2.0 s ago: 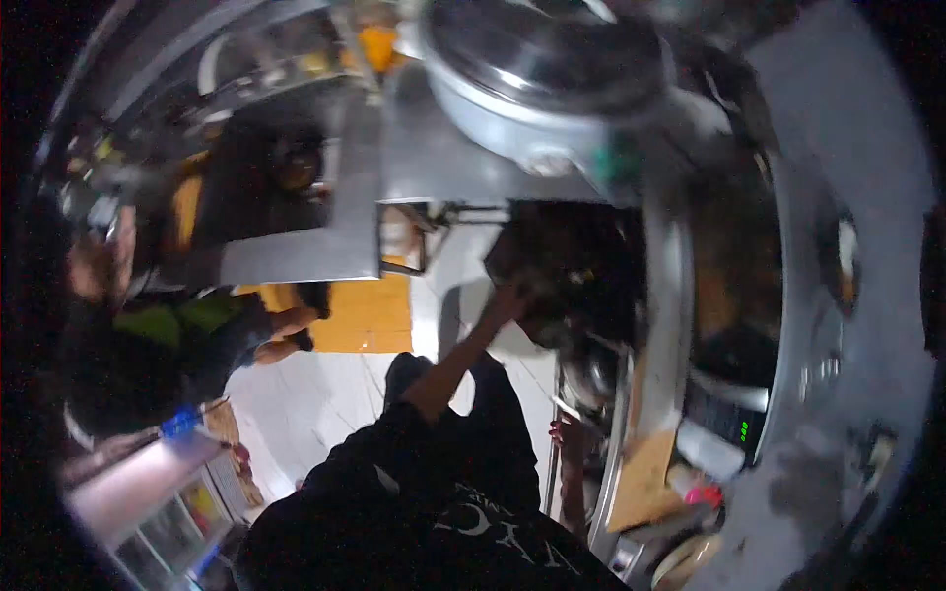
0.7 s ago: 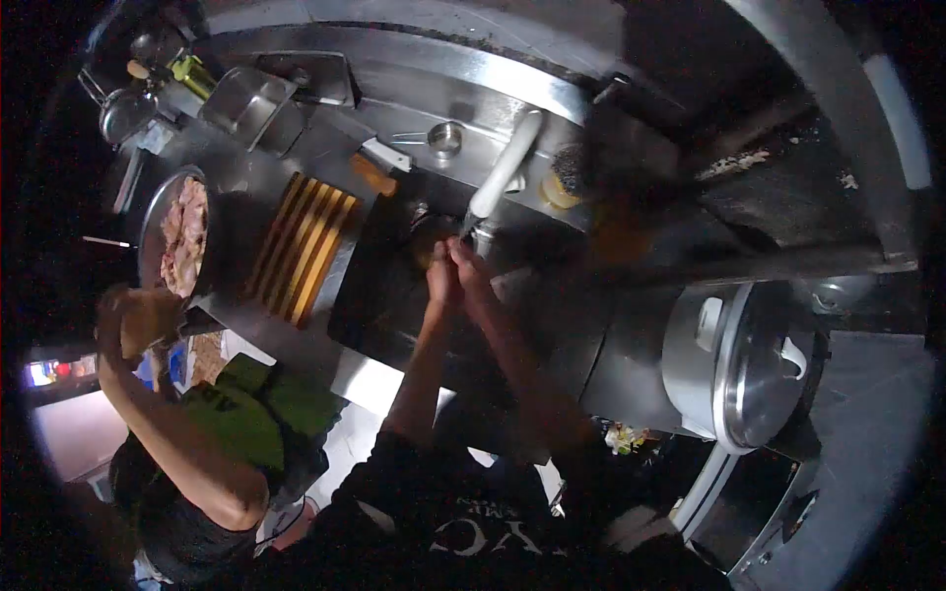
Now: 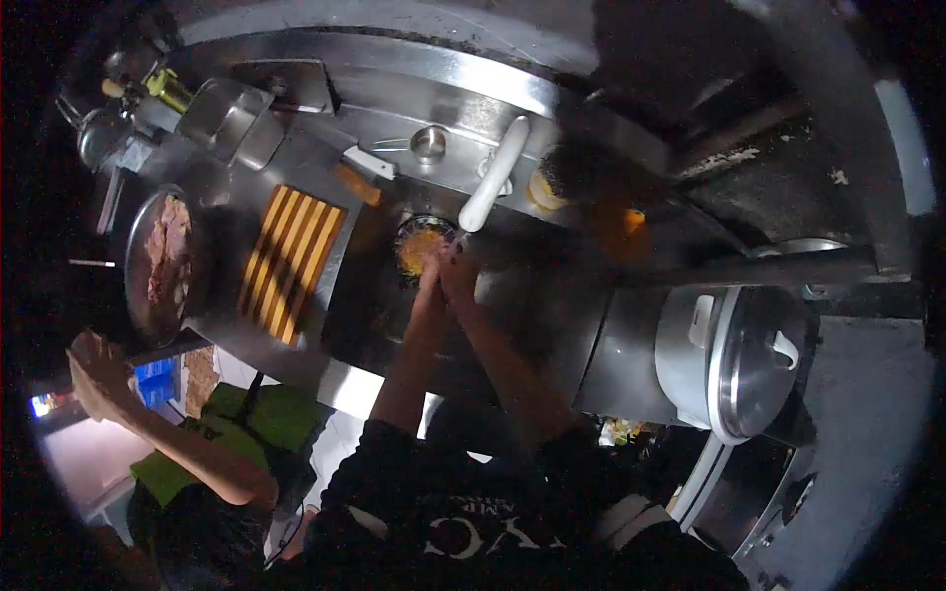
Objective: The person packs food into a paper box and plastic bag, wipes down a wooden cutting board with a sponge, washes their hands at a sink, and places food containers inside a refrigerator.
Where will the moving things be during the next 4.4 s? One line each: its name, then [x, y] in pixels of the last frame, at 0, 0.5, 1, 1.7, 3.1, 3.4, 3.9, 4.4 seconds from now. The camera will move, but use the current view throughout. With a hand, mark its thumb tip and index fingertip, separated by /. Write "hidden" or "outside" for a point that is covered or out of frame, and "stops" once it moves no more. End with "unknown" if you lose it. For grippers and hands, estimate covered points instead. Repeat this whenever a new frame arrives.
left hand: [430, 277]/[440, 282] [446, 259]/[455, 265] [434, 261]/[442, 269] [439, 259]/[446, 270] [384, 319]/[401, 313] [472, 381]/[466, 371] [516, 443]/[510, 429] [465, 548]/[453, 541]
right hand: [440, 248]/[444, 252] [449, 228]/[444, 236] [450, 239]/[439, 234] [433, 244]/[444, 229] [520, 284]/[513, 275] [503, 354]/[498, 349] [552, 367]/[550, 354] [509, 443]/[508, 440]

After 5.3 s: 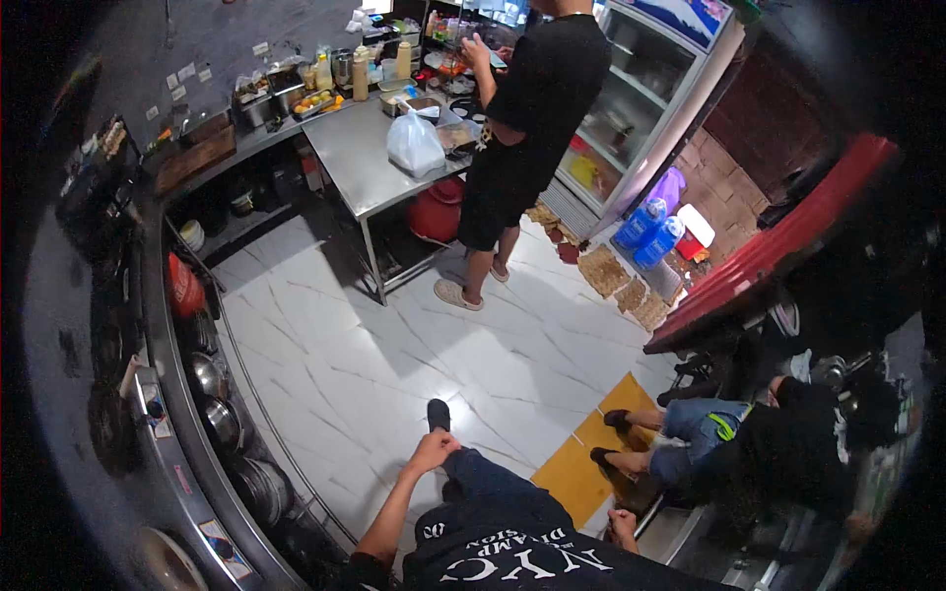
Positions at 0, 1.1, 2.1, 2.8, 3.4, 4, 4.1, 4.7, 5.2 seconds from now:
glass refrigerator door: [621, 111] [621, 111] [621, 111] [621, 111] [621, 111] [628, 66] [627, 67] [615, 55] [628, 118]
left hand: [458, 446]/[456, 446] [419, 243]/[412, 244] [568, 216]/[564, 215] [590, 143]/[586, 146] [580, 94]/[580, 96] [578, 64]/[574, 63] [576, 67]/[572, 65] [566, 66]/[562, 65] [541, 65]/[540, 66]
right hand: [609, 510]/[610, 516] [520, 394]/[517, 397] [619, 264]/[616, 264] [631, 232]/[628, 234] [604, 144]/[601, 146] [584, 131]/[583, 136] [578, 119]/[578, 124] [541, 106]/[545, 107] [541, 124]/[545, 130]

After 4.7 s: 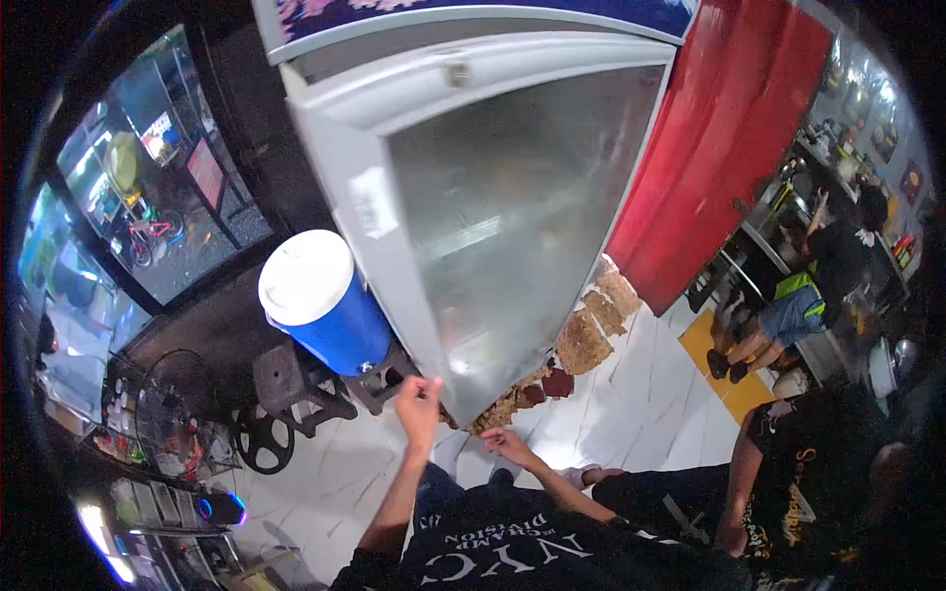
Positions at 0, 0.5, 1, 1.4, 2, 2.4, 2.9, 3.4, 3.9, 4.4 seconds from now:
glass refrigerator door: [503, 222] [681, 329] [667, 368] [680, 365] [560, 285] [506, 391] [485, 430] [547, 552] stops
left hand: [437, 382]/[429, 388] [415, 449]/[416, 451] [407, 447]/[407, 452] [422, 449]/[419, 455] [485, 467]/[492, 458] [434, 407]/[448, 387] [421, 391]/[430, 369] outside outside outside
right hand: [486, 446]/[482, 435] [545, 458]/[564, 454] [589, 460]/[604, 453] [583, 460]/[598, 455] [503, 467]/[528, 448] [465, 542]/[480, 539] [454, 588]/[463, 587] outside outside outside

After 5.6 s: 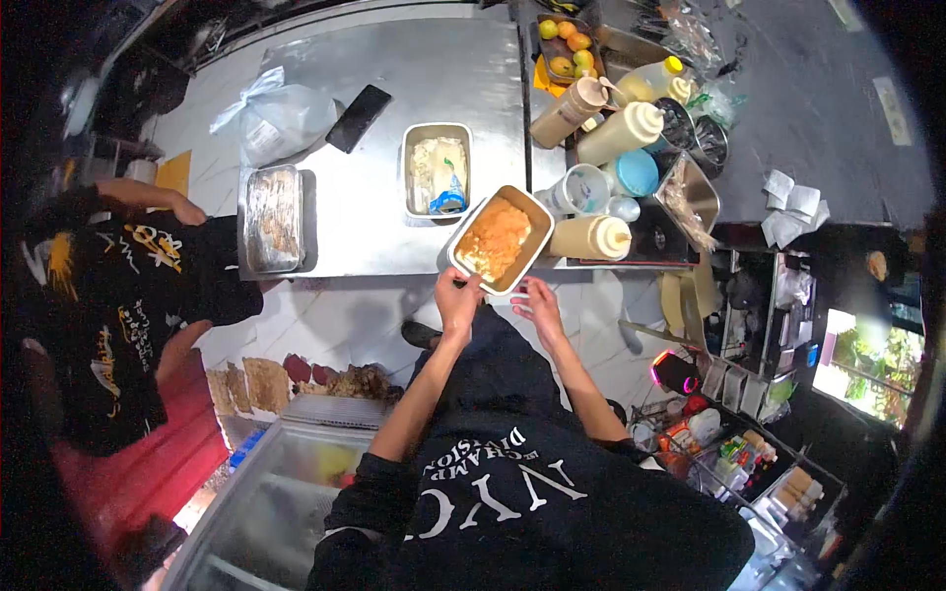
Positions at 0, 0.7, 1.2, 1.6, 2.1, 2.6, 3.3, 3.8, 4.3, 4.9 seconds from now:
glass refrigerator door: [273, 510] [273, 510] [273, 510] [273, 510] [273, 510] [273, 510] [273, 510] outside [280, 587] [151, 476]
steel pan of orange food: [501, 239] [400, 270] [374, 283] [392, 237] [431, 200] [432, 200] [363, 330] [253, 402] [233, 406] [291, 349]
steel pan of shredded green vegetables: [498, 254] [405, 279] [381, 290] [407, 242] [439, 221] [439, 211] [382, 326] [280, 405] [262, 408] [327, 353]
steel pan with white food and blue packet: [438, 171] [435, 169] [440, 194] [448, 195] [443, 231] [433, 222] [386, 338] [296, 423] [283, 421] [345, 365]
left hand: [469, 272]/[468, 276] [362, 299]/[363, 302] [338, 319]/[343, 321] [343, 277]/[346, 280] [382, 226]/[379, 223] [383, 233]/[392, 234] [357, 386]/[351, 377] [344, 569]/[351, 581] [346, 550]/[352, 561] [239, 442]/[241, 449]
right hand: [532, 281]/[522, 279] [462, 189]/[470, 184] [450, 231]/[456, 229] [447, 248]/[453, 247] [484, 169]/[477, 163] [485, 169]/[478, 169] [398, 276]/[395, 280] [266, 398]/[277, 391] [239, 397]/[243, 401] [282, 343]/[291, 339]

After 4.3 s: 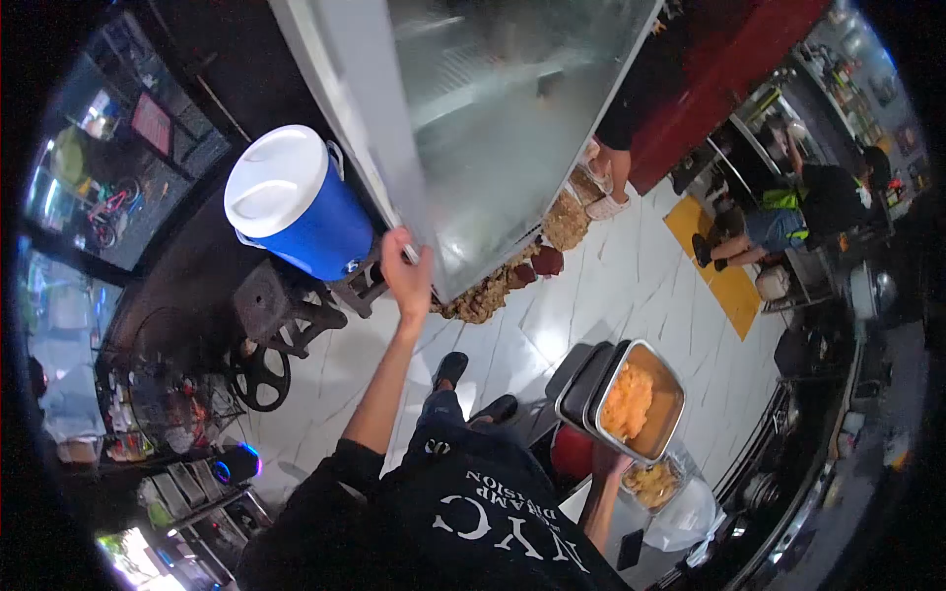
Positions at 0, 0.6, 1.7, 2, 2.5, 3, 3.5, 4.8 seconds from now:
glass refrigerator door: [495, 118] [714, 198] [627, 194] [627, 194] [627, 194] [728, 226] [728, 364] [616, 240]
steel pan of orange food: [639, 402] [596, 438] [499, 169] [480, 168] stops
steel pan of shredded green vegetables: [606, 393] [564, 440] [501, 182] [485, 176] hidden hidden hidden hidden
steel pan with white food and blue packet: [579, 386] [543, 439] [502, 190] [486, 181] hidden hidden hidden hidden
left hand: [435, 254]/[416, 234] [626, 378]/[616, 339] [455, 172]/[457, 171] [453, 182]/[453, 179] [464, 190]/[460, 183] [473, 340]/[477, 335] [543, 350]/[540, 339] [498, 315]/[487, 302]
right hand: [637, 433]/[630, 408] [607, 444]/[598, 433] [535, 167]/[521, 169] [513, 156]/[506, 157] [531, 202]/[530, 199] [618, 353]/[652, 356] [564, 395]/[606, 371] [612, 490]/[612, 494]

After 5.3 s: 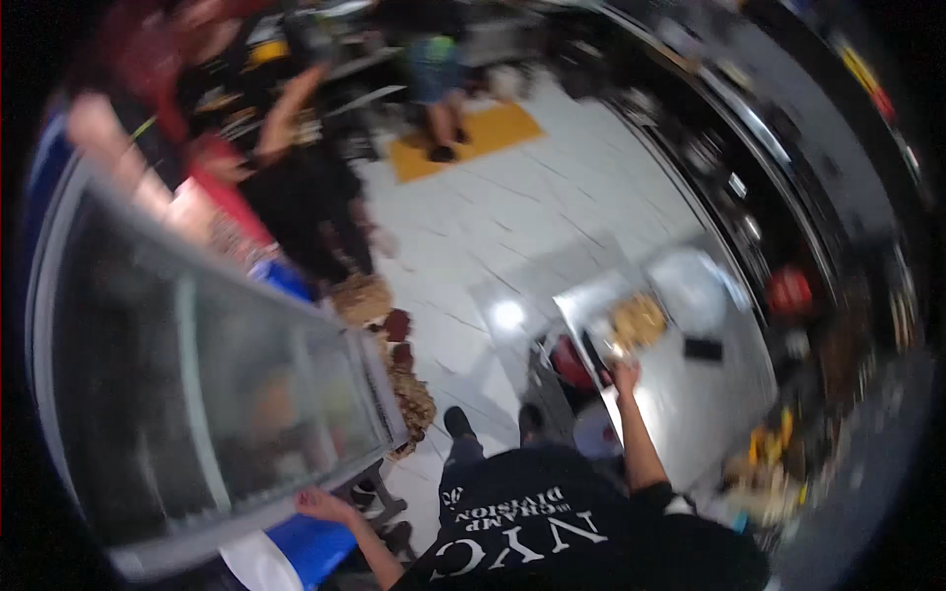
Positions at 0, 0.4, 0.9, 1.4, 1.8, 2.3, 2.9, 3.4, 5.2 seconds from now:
glass refrigerator door: [207, 384] [172, 420] [196, 437] [277, 243] [285, 215] [229, 245] [229, 245] [235, 262] [176, 392]
plastic-wrapped tray of fried food: [628, 327] [628, 330] [621, 345] [518, 417] [425, 442] [209, 408] hidden hidden hidden
left hand: [302, 487]/[297, 498] [285, 504]/[283, 514] [331, 509]/[331, 514] [435, 387]/[394, 384] [441, 351]/[378, 357] [322, 478]/[306, 479] [357, 474]/[356, 470] [471, 441]/[464, 430] [393, 487]/[390, 480]
right hand: [616, 358]/[622, 355] [626, 362]/[626, 359] [621, 384]/[620, 374] [561, 437]/[549, 431] [478, 453]/[469, 447] [235, 409]/[232, 408] [320, 445]/[315, 438] [443, 403]/[438, 358] [555, 398]/[550, 387]

